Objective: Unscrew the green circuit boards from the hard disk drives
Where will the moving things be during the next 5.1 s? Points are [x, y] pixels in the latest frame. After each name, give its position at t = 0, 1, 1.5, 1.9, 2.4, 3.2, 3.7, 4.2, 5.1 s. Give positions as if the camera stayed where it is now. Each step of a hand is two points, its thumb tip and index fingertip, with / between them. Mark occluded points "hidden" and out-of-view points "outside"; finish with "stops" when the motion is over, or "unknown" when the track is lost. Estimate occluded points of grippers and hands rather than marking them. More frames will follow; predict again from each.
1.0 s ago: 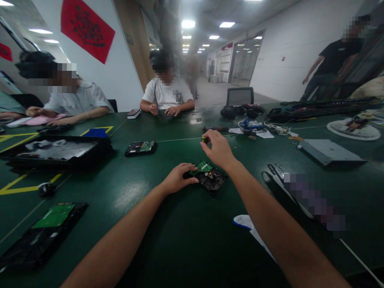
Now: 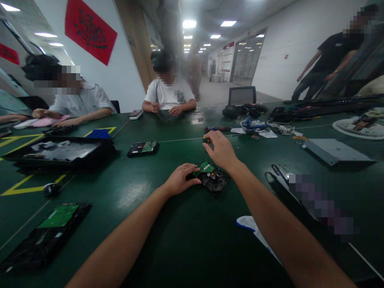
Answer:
right hand: [206, 142]/[205, 138] [209, 139]/[208, 138] [211, 138]/[211, 135] [210, 139]/[209, 134] [209, 139]/[210, 135] [209, 139]/[211, 134] [208, 139]/[212, 140] [207, 141]/[206, 133] [207, 142]/[207, 133]

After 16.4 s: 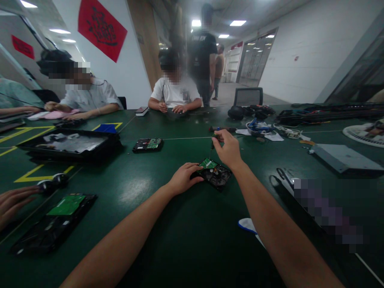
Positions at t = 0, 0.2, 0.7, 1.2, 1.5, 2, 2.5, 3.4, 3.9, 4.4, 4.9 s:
yellow and black screwdriver: [213, 144] [213, 144] [215, 141] [223, 134] [242, 116] [239, 125] [229, 159] [231, 163] hidden hidden hidden
left hand: [203, 179]/[204, 168] [203, 179]/[205, 167] [204, 179]/[205, 167] [203, 179]/[204, 165] [204, 179]/[204, 165] [204, 181]/[201, 159] [204, 184]/[209, 151] [202, 188]/[203, 161] stops
right hand: [214, 138]/[213, 134] [213, 139]/[213, 133] [212, 143]/[215, 131] [220, 134]/[224, 123] [239, 115]/[245, 93] [227, 120]/[229, 118] [223, 163]/[223, 160] [226, 163]/[226, 163] [229, 163]/[228, 163] [225, 162]/[225, 163] [224, 162]/[224, 162]

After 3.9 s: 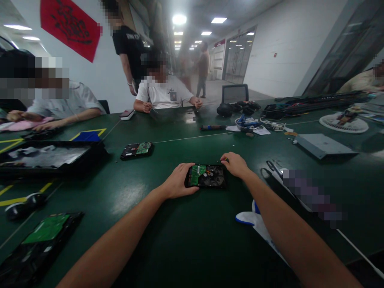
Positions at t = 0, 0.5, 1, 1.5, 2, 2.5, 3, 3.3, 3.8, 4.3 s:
right hand: [223, 160]/[222, 160] [219, 160]/[218, 160] [217, 160]/[217, 160] [221, 159]/[219, 157] [219, 159]/[219, 159] [217, 159]/[217, 160] [218, 159]/[218, 159] [218, 157]/[219, 157] [206, 161]/[207, 161] [204, 165]/[206, 165]

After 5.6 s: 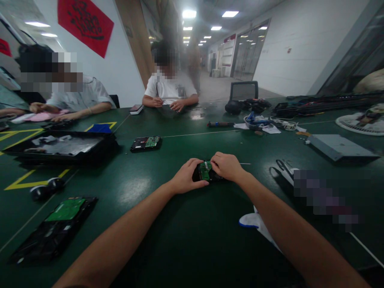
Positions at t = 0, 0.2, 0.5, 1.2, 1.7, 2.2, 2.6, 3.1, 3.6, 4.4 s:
yellow and black screwdriver: [238, 164] [237, 163] [238, 163] [238, 163] [232, 145] [234, 134] [213, 130] [215, 139] [215, 142] [209, 146]
right hand: [211, 162]/[212, 163] [211, 162]/[212, 163] [212, 162]/[212, 162] [213, 163]/[213, 164] [230, 144]/[224, 137] [229, 133]/[229, 125] [207, 129]/[209, 122] [211, 139]/[211, 134] [210, 141]/[210, 136] [208, 149]/[203, 146]

